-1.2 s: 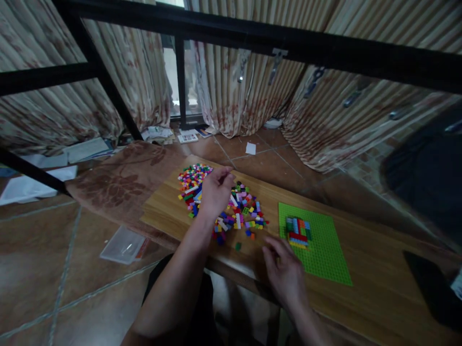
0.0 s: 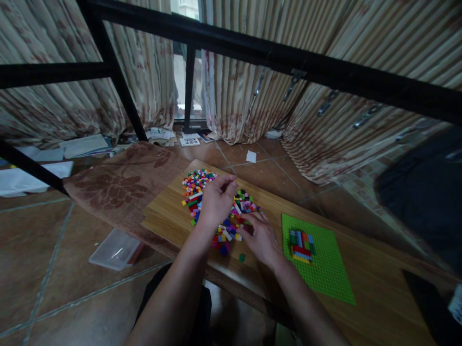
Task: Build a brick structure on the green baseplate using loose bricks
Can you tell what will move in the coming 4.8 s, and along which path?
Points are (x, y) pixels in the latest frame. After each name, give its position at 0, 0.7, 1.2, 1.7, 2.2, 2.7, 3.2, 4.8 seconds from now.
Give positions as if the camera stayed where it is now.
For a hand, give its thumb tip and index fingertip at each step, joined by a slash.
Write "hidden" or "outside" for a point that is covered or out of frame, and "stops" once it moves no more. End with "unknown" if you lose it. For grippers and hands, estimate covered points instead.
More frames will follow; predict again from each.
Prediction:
long white brick: hidden (242, 208) (281, 234) (307, 269) (303, 256) (302, 254) (304, 254) (303, 258)
left hand: (237, 184)/(238, 179) (238, 187)/(239, 183) (290, 244)/(287, 244) (292, 259)/(293, 262) (290, 256)/(290, 253) (294, 254)/(290, 257) (295, 250)/(288, 257) (252, 205)/(258, 204)
right hand: (240, 228)/(238, 216) (247, 212)/(242, 208) (289, 249)/(282, 241) (320, 278)/(311, 272) (317, 264)/(309, 260) (317, 261)/(308, 256) (317, 260)/(310, 257) unknown

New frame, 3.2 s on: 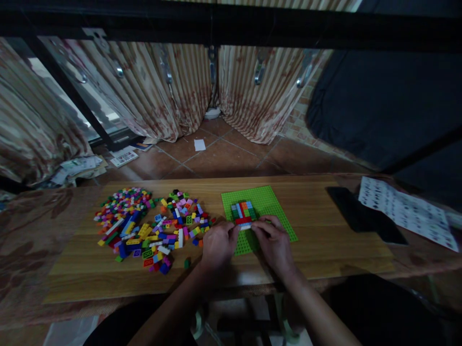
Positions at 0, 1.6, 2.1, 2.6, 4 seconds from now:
left hand: (236, 228)/(235, 236) (171, 211)/(181, 206) (155, 211)/(163, 204) (136, 214)/(146, 201) (188, 232)/(194, 234)

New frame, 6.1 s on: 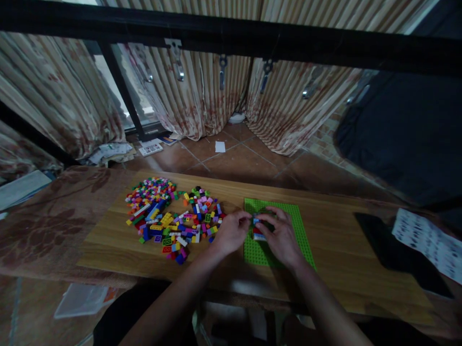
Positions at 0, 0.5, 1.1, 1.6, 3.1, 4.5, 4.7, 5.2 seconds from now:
small yellow brick: hidden hidden hidden hidden hidden (252, 248) (254, 250) (248, 226)
left hand: (247, 221)/(255, 219) (251, 222)/(256, 219) (253, 223)/(255, 222) (253, 223)/(256, 223) (193, 208)/(198, 212) (252, 248)/(249, 247) (252, 250)/(253, 248) (230, 225)/(234, 228)
right hand: (258, 221)/(255, 219) (268, 221)/(263, 216) (273, 220)/(271, 216) (262, 221)/(268, 211) (211, 233)/(210, 229) (248, 254)/(247, 244) (250, 255)/(251, 246) (242, 234)/(245, 224)

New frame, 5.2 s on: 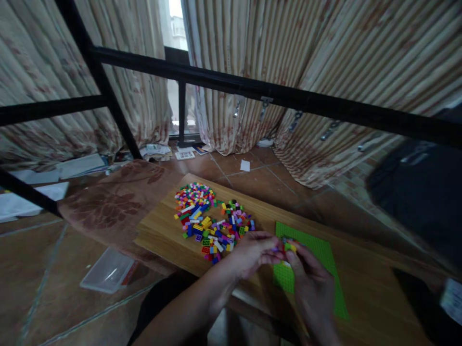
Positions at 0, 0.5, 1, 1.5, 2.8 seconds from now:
left hand: (284, 242)/(280, 246) (273, 236)/(267, 246) (264, 234)/(264, 240) (278, 241)/(266, 251) (242, 233)/(253, 228)
right hand: (288, 254)/(287, 245) (267, 243)/(266, 234) (272, 289)/(266, 277) (268, 249)/(265, 242) (271, 262)/(263, 257)

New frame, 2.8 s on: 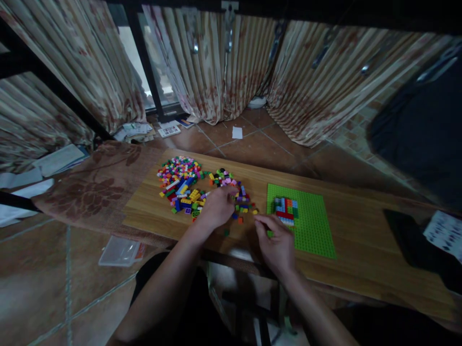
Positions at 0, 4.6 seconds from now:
left hand: (229, 200)/(240, 194) (170, 241)/(168, 236)

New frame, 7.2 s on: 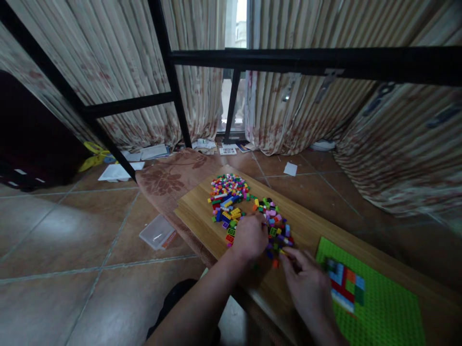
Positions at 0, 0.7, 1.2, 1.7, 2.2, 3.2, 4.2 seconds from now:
small dark blue brick: hidden hidden (267, 202) (336, 253) (411, 274) (345, 252) (339, 262)
small pale blue brick: hidden hidden hidden (317, 258) (293, 231) hidden hidden
left hand: (264, 226)/(269, 228) (234, 202)/(234, 197) (266, 206)/(264, 202) (324, 265)/(323, 264) (303, 243)/(302, 228) (339, 249)/(343, 252) (337, 257)/(339, 265)
right hand: (283, 254)/(281, 251) (284, 260)/(282, 256) (301, 253)/(297, 246) (330, 253)/(322, 248) (400, 274)/(401, 265) (364, 262)/(355, 245) (348, 260)/(335, 244)

